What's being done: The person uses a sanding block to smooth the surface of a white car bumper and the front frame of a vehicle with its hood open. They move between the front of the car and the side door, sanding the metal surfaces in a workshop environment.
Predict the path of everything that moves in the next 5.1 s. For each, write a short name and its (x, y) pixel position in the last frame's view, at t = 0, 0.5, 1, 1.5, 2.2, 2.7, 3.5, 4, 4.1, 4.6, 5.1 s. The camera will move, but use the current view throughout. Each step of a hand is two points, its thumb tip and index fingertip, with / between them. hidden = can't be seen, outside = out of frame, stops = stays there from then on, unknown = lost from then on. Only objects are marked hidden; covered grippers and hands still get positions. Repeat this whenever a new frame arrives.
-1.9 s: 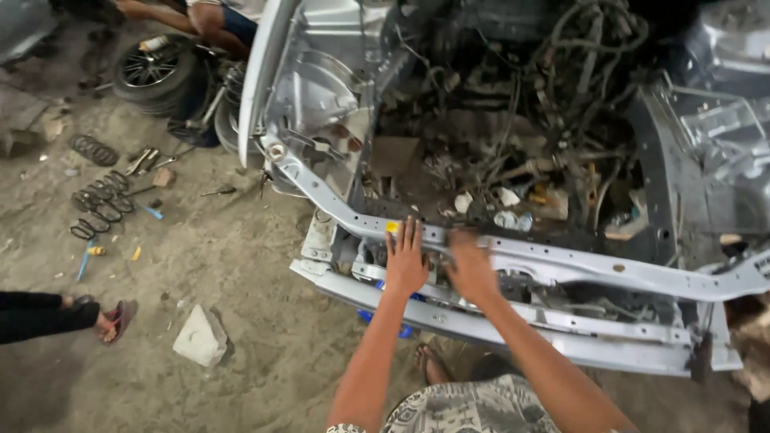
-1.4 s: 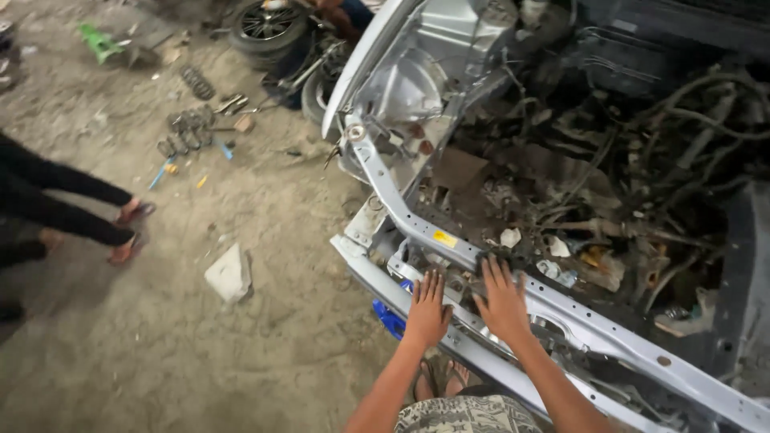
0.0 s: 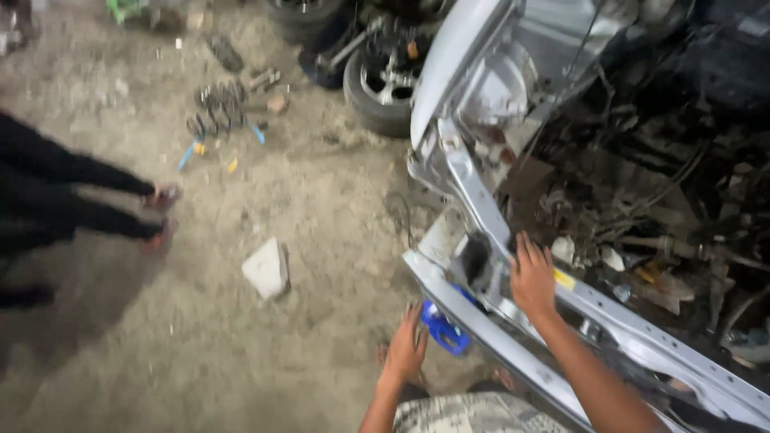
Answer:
black sanding pad: (527, 247) (510, 231) (520, 224) (447, 36) (432, 40) (421, 63) (443, 17) (443, 25) (444, 19) (447, 19) (448, 9)
left hand: (425, 330)/(420, 304) (374, 266)/(374, 243) (385, 160)/(392, 144) (412, 57)/(428, 37) outside (448, 14)/outside (460, 13)/(477, 8) (466, 2)/outside stops
right hand: (513, 261)/(519, 236) (489, 241)/(502, 223) (517, 217)/(516, 216) (432, 40)/(446, 22) (412, 36)/(433, 25) (406, 49)/(429, 47) outside/(448, 10) (441, 2)/(454, 19) (435, 1)/(456, 9) (437, 1)/(460, 11) outside

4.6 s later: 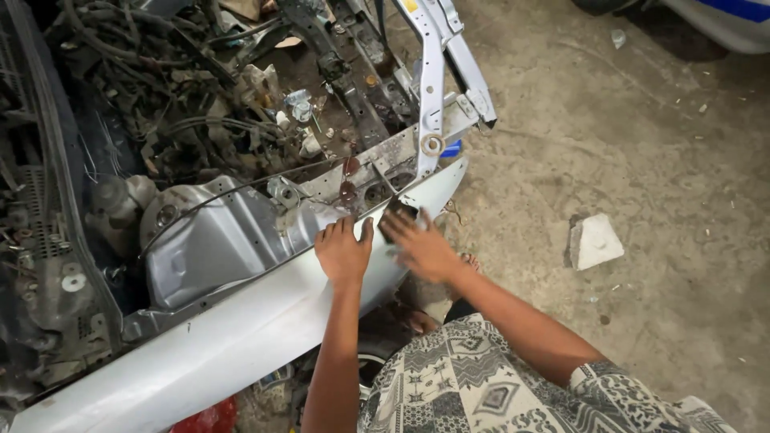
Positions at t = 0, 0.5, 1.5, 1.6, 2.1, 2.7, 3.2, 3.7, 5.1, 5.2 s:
black sanding pad: (397, 220) (395, 224) (423, 192) (427, 192) (423, 201) (420, 194) (413, 196) (419, 198) (438, 183) (402, 203)
left hand: (371, 218)/(354, 225) (369, 217)/(354, 218) (370, 210)/(365, 209) (378, 213)/(374, 200) (387, 222)/(378, 200) (388, 225)/(363, 221) (359, 226)/(352, 243) (354, 224)/(353, 240) (366, 229)/(353, 229) (367, 228)/(356, 225)
right hand: (390, 260)/(378, 222) (384, 269)/(375, 230) (410, 240)/(406, 197) (421, 228)/(417, 191) (418, 238)/(411, 199) (400, 220)/(404, 189) (391, 218)/(397, 195) (392, 226)/(404, 187) (415, 207)/(428, 174) (388, 230)/(388, 199)

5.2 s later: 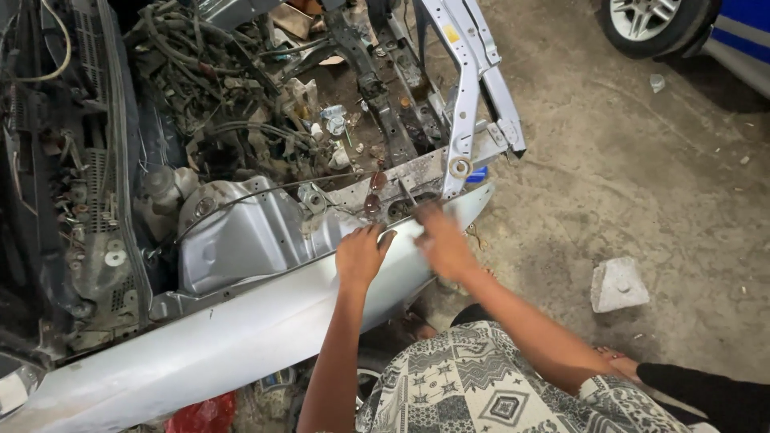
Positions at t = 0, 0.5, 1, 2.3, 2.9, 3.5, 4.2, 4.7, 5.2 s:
black sanding pad: (428, 214) (412, 221) (426, 228) (475, 188) (478, 200) (432, 234) (490, 209) (484, 221) (456, 223)
left hand: (392, 234)/(382, 231) (394, 235)/(383, 229) (395, 234)/(384, 227) (391, 234)/(382, 229) (391, 234)/(384, 230) (400, 232)/(396, 230) (411, 282)/(364, 265) (407, 286)/(364, 270) (412, 272)/(381, 254)
right hand: (413, 239)/(415, 209) (402, 246)/(400, 219) (411, 264)/(411, 229) (454, 213)/(469, 183) (452, 223)/(472, 190) (430, 279)/(422, 240) (477, 248)/(484, 212) (462, 245)/(478, 215) (449, 247)/(448, 223)

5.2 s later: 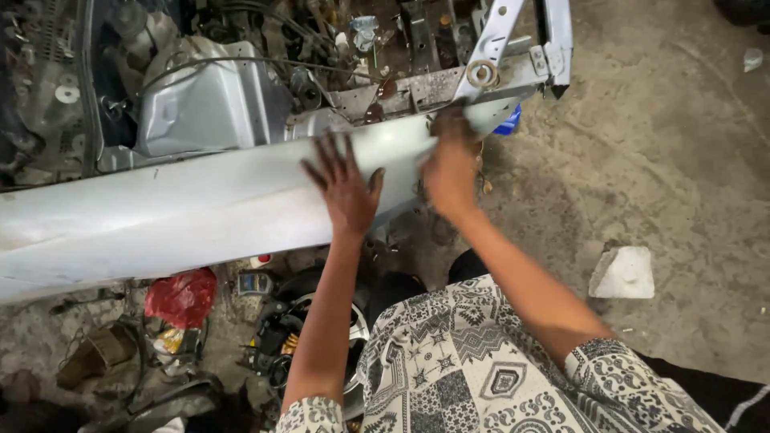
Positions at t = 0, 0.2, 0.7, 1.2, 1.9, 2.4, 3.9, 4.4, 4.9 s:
black sanding pad: (450, 121) (412, 128) (456, 124) (479, 110) (393, 149) (417, 111) (468, 88) (498, 95) (467, 76)
left hand: (383, 168)/(347, 131) (388, 166)/(368, 126) (390, 164)/(371, 127) (388, 163)/(370, 126) (386, 169)/(371, 123) (393, 155)/(371, 112) (447, 86)/(442, 76) (454, 93)/(445, 82) (392, 113)/(378, 99)
right hand: (435, 151)/(441, 119) (408, 159)/(409, 152) (437, 155)/(447, 114) (450, 138)/(471, 100) (387, 202)/(381, 161) (414, 169)/(406, 129) (446, 139)/(454, 102) (474, 118)/(486, 88) (464, 100)/(455, 77)

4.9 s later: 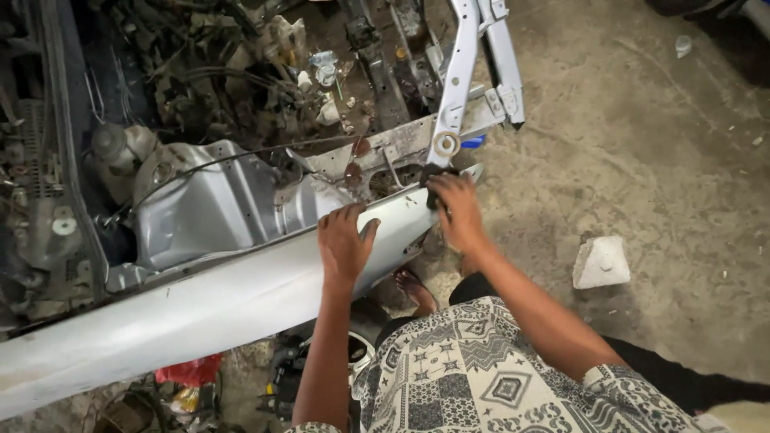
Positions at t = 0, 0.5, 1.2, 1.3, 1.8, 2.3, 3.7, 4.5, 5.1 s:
black sanding pad: (437, 182) (411, 192) (361, 211) (343, 223) (344, 225) (349, 220) (367, 203) (385, 207) (401, 202)
left hand: (378, 220)/(363, 208) (338, 234)/(324, 221) (337, 237)/(324, 227) (335, 237)/(322, 229) (333, 238)/(319, 229) (330, 234)/(318, 226) (327, 230)/(324, 222) stops
right hand: (437, 201)/(426, 184) (401, 201)/(399, 189) (353, 222)/(354, 213) (341, 228)/(338, 222) (341, 236)/(336, 222) (345, 232)/(336, 224) (351, 245)/(356, 199) (377, 252)/(376, 215) (394, 225)/(390, 195)

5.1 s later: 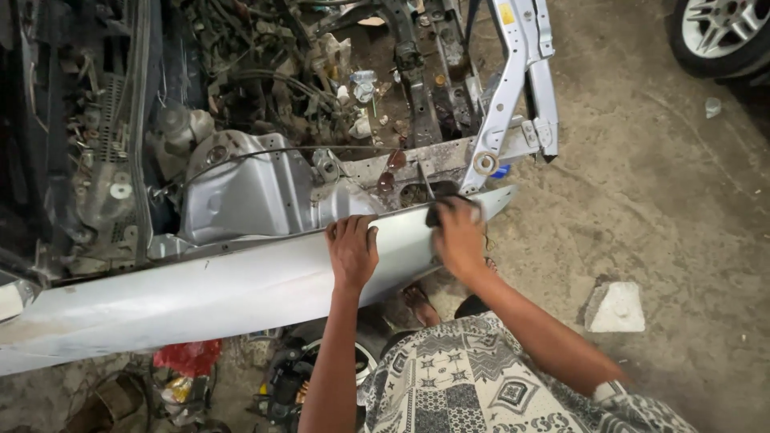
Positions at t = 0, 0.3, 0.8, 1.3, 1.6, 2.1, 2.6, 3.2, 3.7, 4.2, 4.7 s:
black sanding pad: (448, 210) (410, 222) (427, 223) (504, 203) (554, 136) (519, 86) (524, 93) (600, 110) (608, 42) (567, 11) outside
left hand: (375, 227)/(374, 219) (374, 228)/(374, 217) (377, 225)/(381, 216) (457, 201)/(453, 194) (502, 147)/(495, 132) (545, 91)/(523, 75) (545, 89)/(520, 80) (560, 100)/(540, 69) (561, 47)/(543, 16) (558, 22)/(543, 1) outside
right hand: (437, 232)/(438, 202) (398, 258)/(401, 244) (425, 254)/(421, 224) (493, 221)/(492, 199) (561, 133)/(562, 128) (527, 117)/(518, 116) (523, 124)/(517, 119) (604, 109)/(603, 107) (613, 37)/(608, 37) (575, 30)/(561, 16) (568, 18)/outside

